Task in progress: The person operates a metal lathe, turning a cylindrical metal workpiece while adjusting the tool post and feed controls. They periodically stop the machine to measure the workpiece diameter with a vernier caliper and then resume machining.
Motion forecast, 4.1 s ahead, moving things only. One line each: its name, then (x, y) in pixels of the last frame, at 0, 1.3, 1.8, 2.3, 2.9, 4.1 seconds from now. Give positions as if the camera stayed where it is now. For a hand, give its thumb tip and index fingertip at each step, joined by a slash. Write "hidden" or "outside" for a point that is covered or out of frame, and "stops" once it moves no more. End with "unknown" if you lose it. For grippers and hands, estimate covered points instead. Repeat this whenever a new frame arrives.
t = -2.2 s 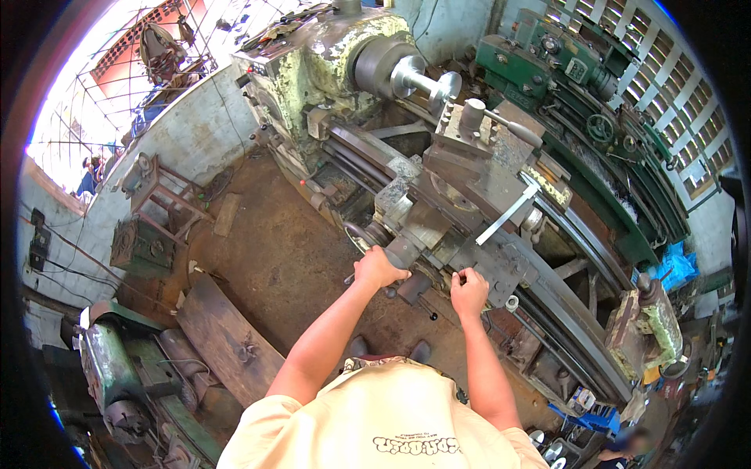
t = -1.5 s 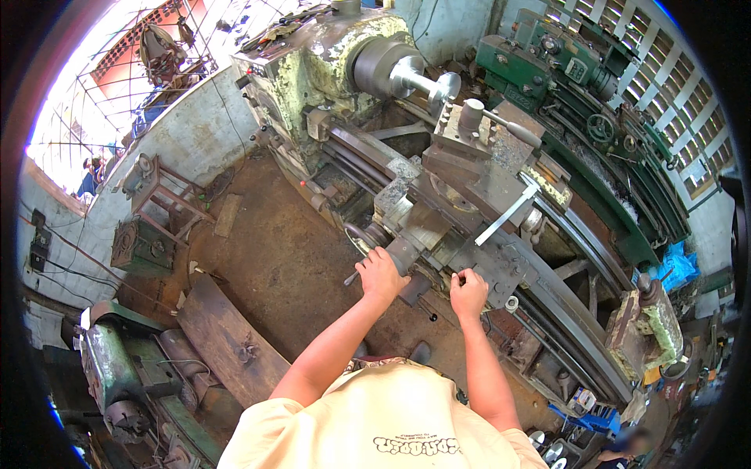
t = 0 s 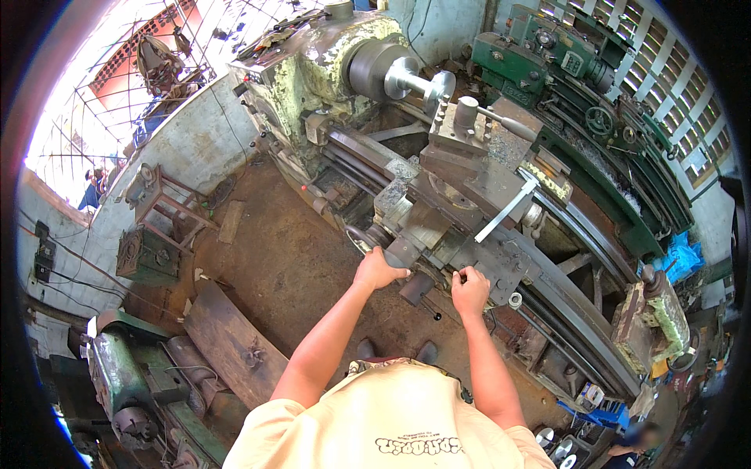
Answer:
left hand: (406, 275)/(379, 252) (389, 261)/(372, 249) (405, 277)/(375, 255) (406, 275)/(384, 262) (408, 280)/(380, 257) (398, 285)/(373, 250)
right hand: (456, 273)/(461, 277) (456, 273)/(461, 277) (456, 273)/(462, 276) (456, 273)/(462, 276) (456, 274)/(463, 276) (442, 283)/(447, 282)

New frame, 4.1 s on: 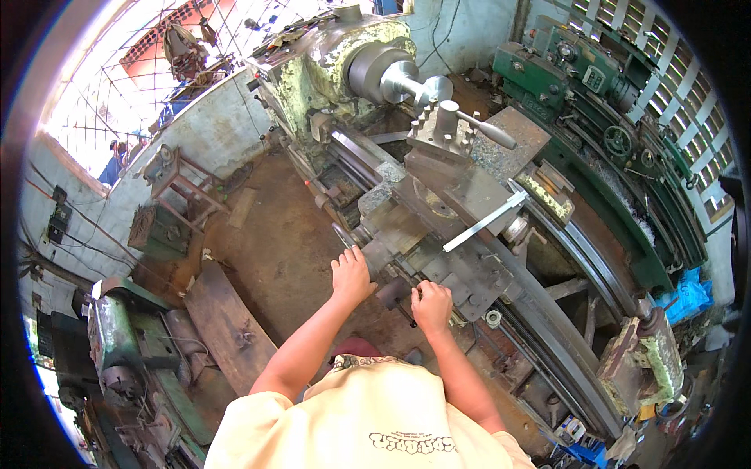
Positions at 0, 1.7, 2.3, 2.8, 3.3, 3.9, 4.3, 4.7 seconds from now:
left hand: (373, 287)/(352, 249) (373, 272)/(374, 270) (376, 278)/(368, 264) (379, 283)/(360, 260) (377, 279)/(369, 263) (374, 266)/(373, 267) (379, 273)/(372, 263) (382, 277)/(364, 261)

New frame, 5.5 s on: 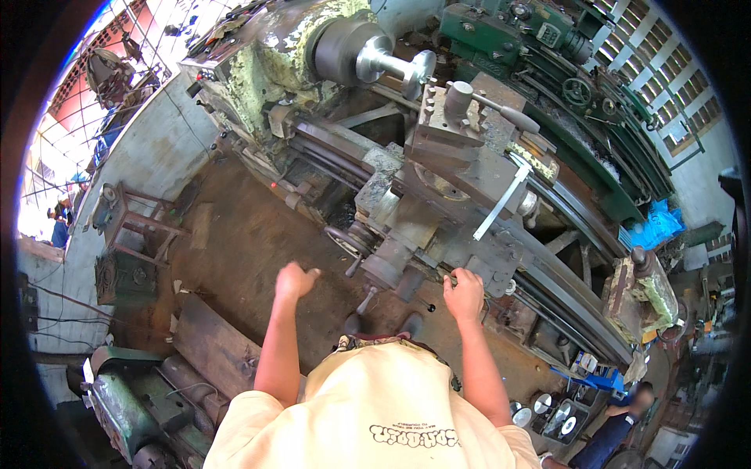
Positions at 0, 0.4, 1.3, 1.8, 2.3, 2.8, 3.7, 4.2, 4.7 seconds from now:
metal cross-slide crank handle: (371, 288) (381, 289) (395, 271) (371, 283) hidden hidden (357, 275) (367, 286) (369, 284)
left hand: (321, 273)/(301, 269) (385, 272)/(375, 264) (405, 269)/(382, 263) (394, 279)/(375, 263) (407, 263)/(399, 258) (434, 271)/(423, 268) (377, 264)/(371, 255) (382, 267)/(382, 264) (392, 274)/(382, 266)
right hand: (447, 278)/(454, 276) (449, 279)/(455, 275) (454, 273)/(462, 271) (444, 268)/(450, 272) (431, 258)/(434, 258) (438, 251)/(440, 253) (441, 268)/(445, 268) (446, 274)/(454, 273) (448, 273)/(456, 273)

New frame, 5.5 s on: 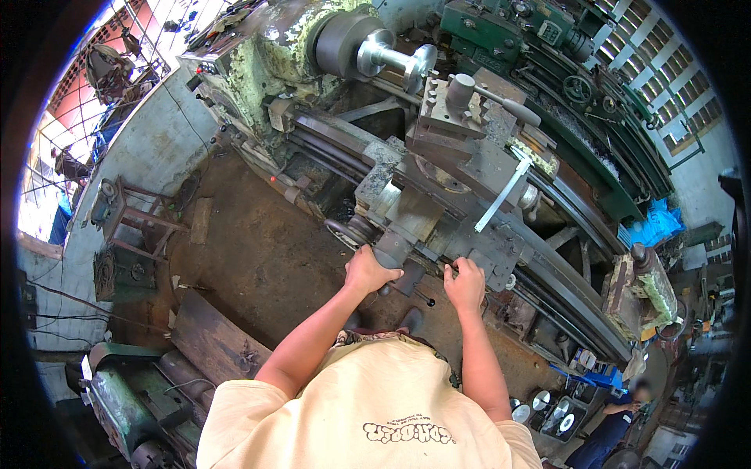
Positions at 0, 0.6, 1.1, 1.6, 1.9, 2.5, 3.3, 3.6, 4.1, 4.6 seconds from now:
metal cross-slide crank handle: (375, 277) (375, 276) (370, 279) (374, 278) (375, 277) (374, 276) (374, 272) (369, 279) (377, 286) (387, 287)
left hand: (399, 274)/(369, 253) (395, 274)/(371, 254) (382, 258)/(379, 259) (390, 266)/(381, 259) (394, 268)/(376, 257) (399, 274)/(368, 254) (395, 269)/(372, 254) (386, 258)/(380, 256) (390, 265)/(383, 261) (400, 270)/(374, 257)

